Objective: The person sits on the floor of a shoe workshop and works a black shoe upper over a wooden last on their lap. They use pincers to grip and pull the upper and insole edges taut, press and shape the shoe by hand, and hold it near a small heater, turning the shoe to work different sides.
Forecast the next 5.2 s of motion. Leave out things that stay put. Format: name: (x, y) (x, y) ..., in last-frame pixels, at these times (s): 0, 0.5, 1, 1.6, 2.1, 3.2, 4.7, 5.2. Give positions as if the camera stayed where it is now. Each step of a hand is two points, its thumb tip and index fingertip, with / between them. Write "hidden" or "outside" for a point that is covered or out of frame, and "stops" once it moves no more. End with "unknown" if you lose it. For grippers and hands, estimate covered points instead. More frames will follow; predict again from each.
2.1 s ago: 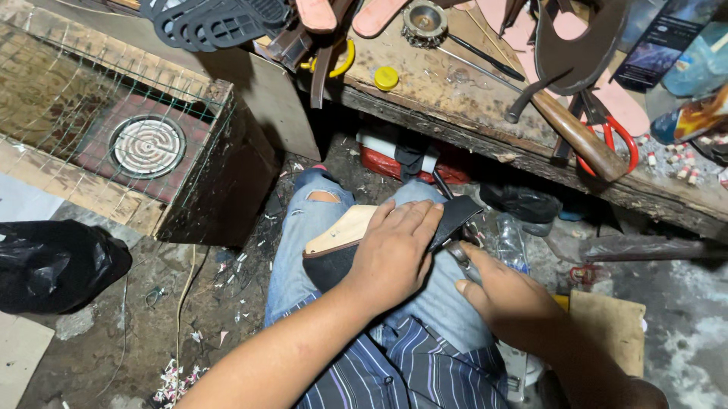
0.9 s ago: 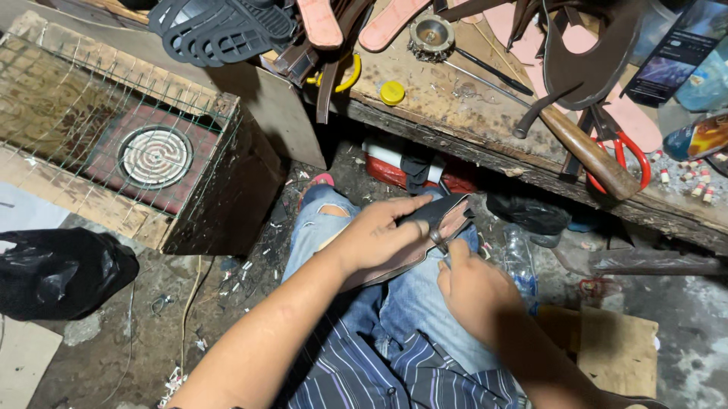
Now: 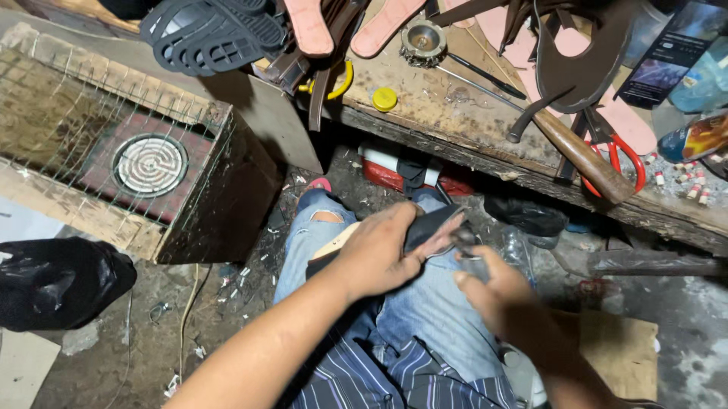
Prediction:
black shoe on wooden last: (409, 239) (365, 273) (409, 242) (360, 268) (402, 235) (402, 241) (361, 259) (361, 247)
metal pincers: (471, 259) (498, 299) (472, 245) (471, 275) (453, 225) (445, 256) (463, 260) (462, 261)
left hand: (420, 256)/(418, 220) (431, 289)/(441, 262) (431, 250)/(432, 213) (430, 276)/(453, 244) (428, 233)/(429, 206) (431, 243)/(431, 211) (444, 261)/(437, 221) (443, 249)/(445, 215)
right hand: (460, 277)/(463, 261) (503, 322)/(498, 301) (451, 245)/(450, 247) (472, 300)/(485, 269) (436, 236)/(443, 232) (444, 278)/(460, 263) (464, 281)/(469, 261) (453, 273)/(466, 255)

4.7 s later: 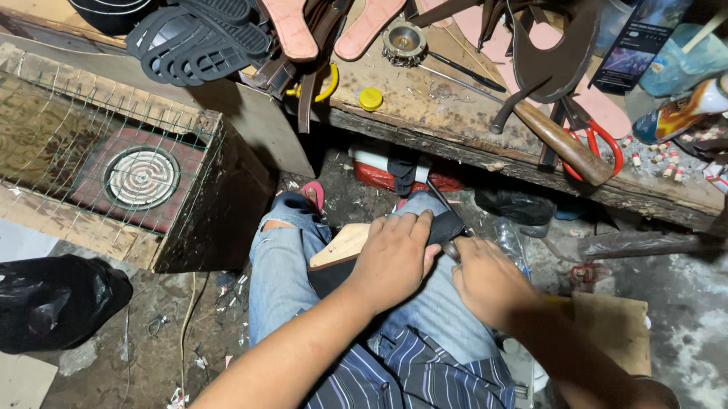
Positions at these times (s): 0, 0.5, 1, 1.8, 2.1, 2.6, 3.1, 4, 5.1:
metal pincers: (455, 250) (454, 252) (467, 251) (459, 248) (453, 233) (448, 240) (452, 240) (460, 257) (458, 263)
left hand: (436, 251)/(427, 214) (434, 239)/(435, 207) (443, 251)/(433, 225) (441, 245)/(446, 208) (441, 222)/(434, 208) (437, 229)/(433, 217) (443, 227)/(436, 220) (452, 248)/(451, 228) (449, 260)/(450, 232)
right hand: (458, 270)/(461, 250) (447, 263)/(458, 246) (466, 270)/(470, 250) (471, 265)/(480, 258) (466, 246)/(469, 244) (451, 255)/(457, 247) (455, 254)/(462, 248) (475, 262)/(482, 259) (465, 274)/(476, 268)

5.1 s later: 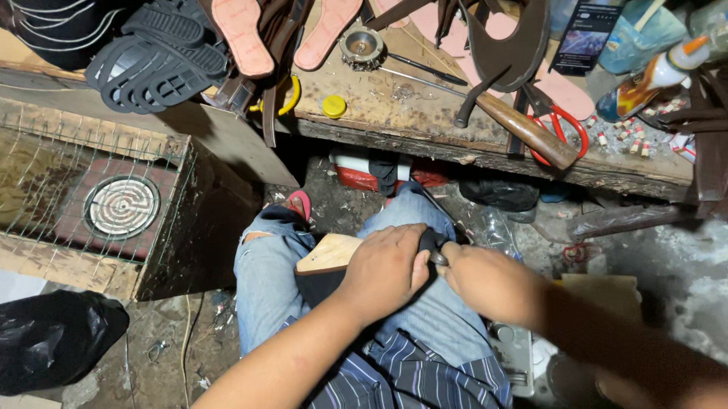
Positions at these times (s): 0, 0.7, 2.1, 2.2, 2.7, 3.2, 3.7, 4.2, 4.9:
metal pincers: (439, 259) (433, 259) (431, 250) (429, 257) (433, 255) (439, 251) (426, 262) (427, 250) (429, 263)
left hand: (424, 259)/(423, 230) (420, 249)/(423, 228) (414, 253)/(409, 232) (413, 252)/(412, 233) (412, 246)/(418, 221) (414, 251)/(419, 225) (417, 243)/(423, 224) (408, 244)/(414, 217) (410, 243)/(419, 220)
right hand: (446, 269)/(457, 263) (440, 267)/(448, 263) (439, 274)/(448, 259) (439, 270)/(447, 262) (439, 275)/(433, 249) (440, 272)/(440, 260) (438, 274)/(444, 270) (427, 274)/(440, 253) (410, 289)/(433, 294)

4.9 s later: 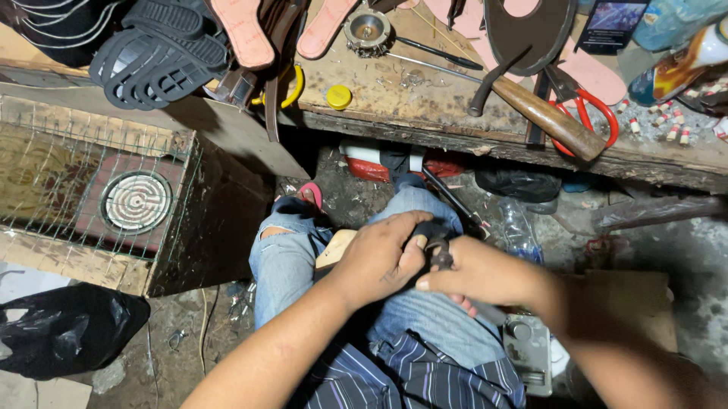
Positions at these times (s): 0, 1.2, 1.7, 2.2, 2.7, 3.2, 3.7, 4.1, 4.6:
black shoe on wooden last: (340, 252) (337, 247) (336, 247) (337, 249) (338, 251) (369, 265) (374, 265) (372, 264) (338, 250)
metal pincers: (441, 259) (444, 352) stops
wooden-handled hammer: (535, 111) (534, 112) (503, 256) (506, 239) (468, 248) (426, 231) (400, 199) (392, 220) (463, 114)
left hand: (419, 240)/(429, 215) (430, 243)/(420, 232) (432, 244)/(423, 230) (433, 251)/(423, 233) (423, 245)/(413, 222) (340, 180)/(375, 183) (346, 173)/(387, 179) (327, 163)/(385, 175) (329, 201)/(325, 179)
right hand: (421, 287)/(445, 292) (530, 149)/(565, 131) (488, 286)/(498, 268) (484, 250)/(479, 243) (435, 242)/(452, 236) (450, 268)/(456, 251) (443, 252)/(455, 245) (441, 259)/(458, 223) (495, 150)/(509, 111)

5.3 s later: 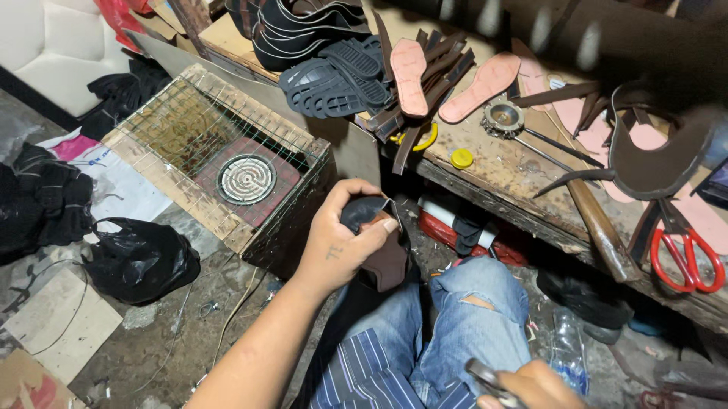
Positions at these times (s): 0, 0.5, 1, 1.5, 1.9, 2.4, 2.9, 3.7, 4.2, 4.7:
black shoe on wooden last: (381, 250) (387, 272) (398, 267) (425, 299) (423, 304) (415, 257) (398, 234) (157, 267) (232, 198) (226, 195)
metal pincers: (494, 384) (431, 331) (430, 297) (473, 349) (475, 353) (467, 274) (560, 282) (525, 282) (548, 290) (551, 293)
left hand: (388, 227)/(379, 199) (398, 280)/(400, 253) (413, 267)/(408, 235) (448, 325)/(447, 283) (449, 336)/(450, 292) (401, 296)/(409, 228) (362, 245)/(366, 233) (142, 281)/(131, 276) (200, 215)/(199, 206) (209, 211)/(205, 207)
right hand: (482, 394)/(492, 372) (422, 346)/(390, 326) (403, 303)/(402, 291) (469, 369)/(430, 326) (452, 364)/(442, 358) (442, 282)/(444, 292) (538, 303)/(518, 288) (527, 282)/(536, 274) (552, 281)/(562, 284) (557, 284)/(568, 289)

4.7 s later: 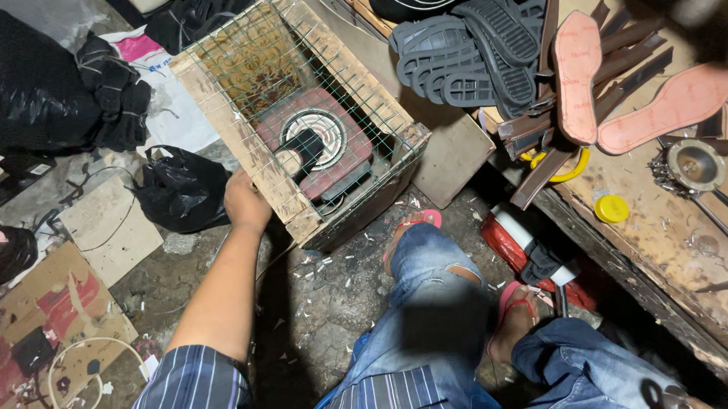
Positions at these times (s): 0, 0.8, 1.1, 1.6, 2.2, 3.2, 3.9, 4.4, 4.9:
black shoe on wooden last: (293, 158) (295, 158) (298, 160) (262, 198) (312, 286) (545, 390) (557, 369) (574, 397) (541, 384)
metal pincers: (662, 396) (669, 403) (673, 408) (666, 402) (491, 345) (578, 407) (578, 374) (542, 388) (540, 405)
left hand: (273, 173)/(269, 166) (268, 179)/(267, 172) (274, 179)/(269, 174) (252, 195)/(243, 187) (319, 249)/(333, 237) outside/(574, 355) (564, 384)/(581, 339) (558, 392)/(579, 338) (530, 391)/(545, 353)
right hand: (659, 374)/(672, 385) (662, 365)/(677, 381) (669, 385)/(679, 396) (652, 392)/(668, 398) (457, 360)/(476, 324) outside/(563, 359) (555, 366)/(589, 361) outside/(561, 388) outside/(526, 378)

